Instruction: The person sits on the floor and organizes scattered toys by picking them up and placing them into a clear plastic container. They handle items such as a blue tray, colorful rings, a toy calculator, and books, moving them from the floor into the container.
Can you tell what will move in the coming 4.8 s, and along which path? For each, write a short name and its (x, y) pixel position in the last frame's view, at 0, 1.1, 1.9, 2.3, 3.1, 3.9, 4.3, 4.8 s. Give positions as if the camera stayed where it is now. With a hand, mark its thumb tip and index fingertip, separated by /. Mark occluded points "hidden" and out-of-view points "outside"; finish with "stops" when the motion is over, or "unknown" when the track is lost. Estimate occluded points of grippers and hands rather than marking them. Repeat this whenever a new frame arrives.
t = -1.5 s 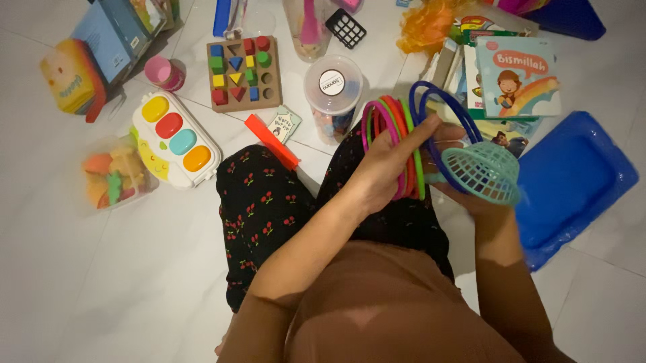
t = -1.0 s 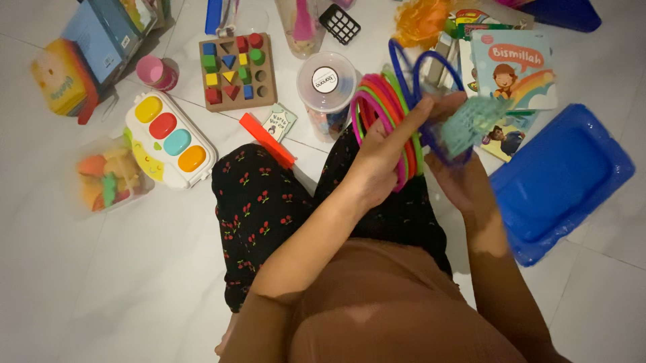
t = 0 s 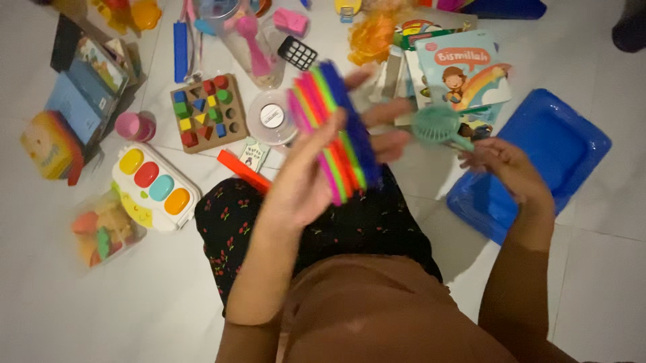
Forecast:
bunch of colorful plastic rings: (335, 133) (177, 102) (197, 99) (184, 112) (142, 36) outside outside outside
teal toy strainer: (439, 126) (330, 87) (330, 76) stops
stack of plastic cones: (495, 7) (495, 7) outside outside outside outside outside outside
left hand: (331, 113)/(362, 73) (151, 70)/(159, 47) (164, 83)/(179, 70) (154, 96)/(168, 85) outside outside outside outside
right hand: (480, 149)/(472, 148) (350, 111)/(352, 104) outside outside outside (410, 45)/(409, 36) (391, 20)/(374, 10) (411, 31)/(399, 28)

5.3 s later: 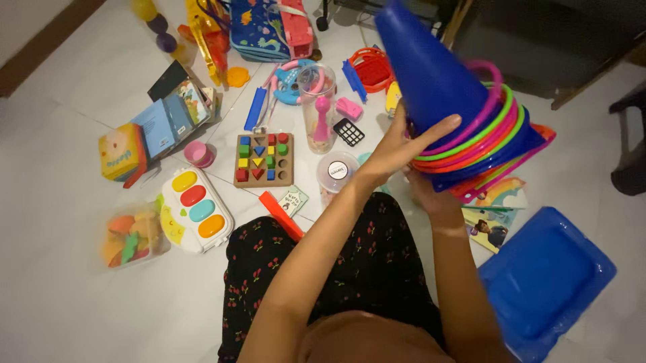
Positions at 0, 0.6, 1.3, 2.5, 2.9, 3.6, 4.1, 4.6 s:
bunch of colorful plastic rings: (472, 133) (472, 128) (426, 73) (402, 28) (418, 34) hidden hidden hidden
stack of plastic cones: (456, 106) (454, 104) (440, 78) (389, 19) (403, 34) (400, 25) (389, 39) (389, 39)
doll with orange hair: (411, 124) (411, 124) (411, 124) (411, 124) (411, 124) (411, 124) (411, 124) (422, 151)
left hand: (453, 123)/(429, 90) (447, 120)/(429, 89) (382, 77)/(394, 80) (376, 37)/(379, 19) (390, 48)/(390, 44) (380, 56)/(367, 31) (327, 94)/(325, 73) (267, 127)/(266, 117)
right hand: (428, 159)/(426, 133) (444, 137)/(442, 118) (450, 108)/(470, 88) (402, 56)/(424, 56) (417, 58)/(436, 58) (412, 57)/(437, 51) (382, 172)/(408, 170) (395, 181)/(418, 175)

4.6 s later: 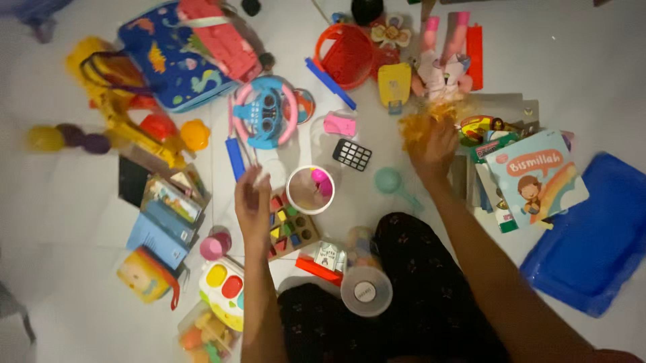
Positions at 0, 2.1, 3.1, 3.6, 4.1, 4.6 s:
doll with orange hair: (442, 89) outside (313, 0) (313, 0) hidden hidden
open clear plastic jar: (311, 189) (323, 194) (319, 190) (320, 181) (303, 176) (302, 187)
small dark round toy: (266, 61) (266, 61) (275, 64) (282, 70) (302, 184) (307, 183)
left hand: (267, 185)/(256, 170) (332, 198)/(303, 173) (325, 191)/(291, 167) (327, 185)/(291, 160) (320, 180)/(288, 159) (326, 186)/(291, 166)
right hand: (418, 133)/(444, 117) (269, 30)/(254, 6) (266, 68)/(260, 49) (271, 80)/(274, 56) (308, 141)/(299, 127) (413, 102)/(416, 86)

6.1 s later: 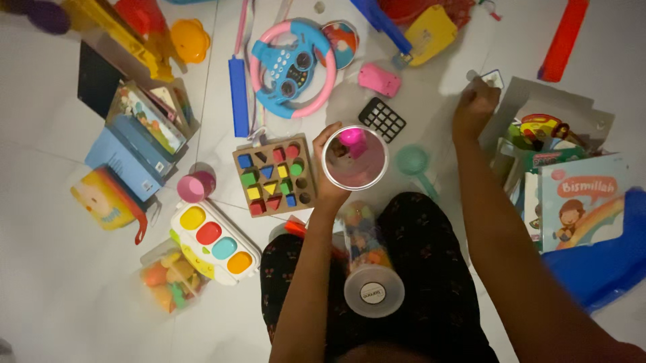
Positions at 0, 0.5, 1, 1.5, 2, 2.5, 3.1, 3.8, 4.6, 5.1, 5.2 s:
open clear plastic jar: (354, 156) (343, 133) (326, 125) (337, 122) (337, 127) (322, 131) stops
small dark round toy: (339, 149) (327, 140) (314, 135) hidden hidden hidden hidden hidden hidden hidden hidden
pink plastic toy block: (378, 80) (378, 80) (376, 76) (411, 54) (349, 125) (315, 142) stops
red plastic track piece: (297, 228) (297, 228) (297, 228) (297, 228) (297, 228) (297, 228) (297, 228) (298, 221) (304, 194) (295, 186) (287, 185)
red plastic track piece: (563, 38) (563, 38) (563, 38) (563, 38) (563, 38) (563, 38) (563, 38) (563, 38) (568, 6) outside (368, 2)
blue plastic track piece: (382, 24) (382, 24) (382, 24) (382, 24) (382, 24) (382, 24) (382, 24) (382, 24) (382, 24) (382, 24) outside
red-orange toy basketball hoop: (412, 12) (412, 12) (412, 12) (412, 12) (412, 12) (412, 12) (412, 12) (412, 12) (412, 12) (412, 12) outside
left hand: (375, 169)/(335, 128) (363, 149)/(323, 113) (351, 142)/(307, 104) (357, 145)/(312, 105) (362, 147)/(315, 112) (259, 173)/(228, 169) (240, 191)/(209, 184) (310, 221)/(293, 217) (280, 170)/(283, 172) (256, 170)/(266, 165) (250, 169)/(262, 166)
right hand: (471, 89)/(478, 78) (386, 122)/(398, 109) (386, 91)/(397, 77) (443, 67)/(435, 50) (354, 139)/(336, 128) (381, 140)/(368, 129) (341, 211)/(338, 204) (352, 196)/(347, 188) (545, 28)/(573, 18) (415, 25)/outside (397, 30)/(399, 5)

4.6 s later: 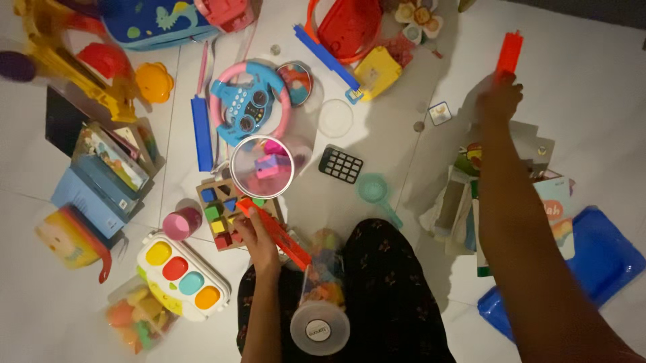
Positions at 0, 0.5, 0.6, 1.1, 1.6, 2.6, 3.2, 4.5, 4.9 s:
red plastic track piece: (275, 233) (261, 228) (250, 228) (177, 206) (169, 202) (180, 194) (181, 82) hidden hidden
red plastic track piece: (508, 61) (354, 50) (330, 58) (319, 103) outside outside (264, 36) hidden hidden
blue plastic track piece: (327, 56) (327, 56) (315, 36) (282, 86) outside outside outside hidden hidden
red-orange toy basketball hoop: (345, 26) (345, 26) (347, 18) (290, 59) outside outside outside hidden hidden
black toy spatula with red handle: hidden hidden hidden hidden (322, 27) (322, 27) (322, 27) (322, 27) (342, 24)
left hand: (251, 210)/(254, 212) (228, 210)/(239, 205) (222, 209)/(235, 205) (167, 180)/(182, 177) (165, 172)/(180, 171) (184, 163)/(198, 161) (188, 58)/(201, 54) (242, 124)/(243, 114) (249, 135)/(252, 126)
right hand: (492, 78)/(514, 70) (376, 76)/(378, 55) (360, 80)/(361, 59) (355, 116)/(350, 100) outside outside (279, 76)/(275, 86) outside (355, 40)/(354, 29)

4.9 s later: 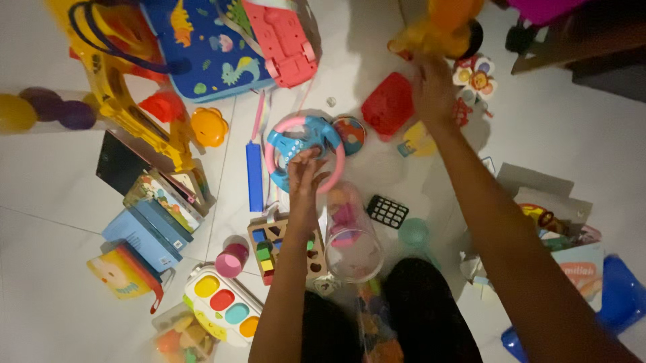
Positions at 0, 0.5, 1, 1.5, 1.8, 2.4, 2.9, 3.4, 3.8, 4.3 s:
open clear plastic jar: (350, 236) (350, 236) (353, 237) (364, 255) (376, 267) (380, 256) (375, 241) (373, 240) (368, 238) (374, 233)
pink plastic toy block: (344, 228) (344, 228) (347, 219) (356, 248) (366, 262) (378, 252) (372, 240) (367, 238) (360, 237) (365, 232)
black toy spatula with red handle: (412, 58) (424, 85) (445, 243) (365, 267) (383, 297) (414, 265) (401, 240) (392, 240) (379, 244) (376, 239)
left hand: (311, 164)/(310, 154) (297, 193)/(292, 179) (362, 267)/(342, 202) (393, 249)/(342, 218) (399, 260)/(354, 236) (398, 248)/(350, 226) (396, 238)/(344, 215) (393, 242)/(344, 215) (393, 239)/(341, 210) (398, 236)/(344, 208)
right hand: (412, 70)/(412, 58) (423, 86)/(425, 79) (458, 247)/(448, 215) (373, 265)/(376, 239) (419, 214)/(428, 194) (456, 170)/(460, 169) (459, 155)/(463, 157) (460, 157)/(464, 155) (461, 154)/(462, 153) (466, 153)/(466, 153)

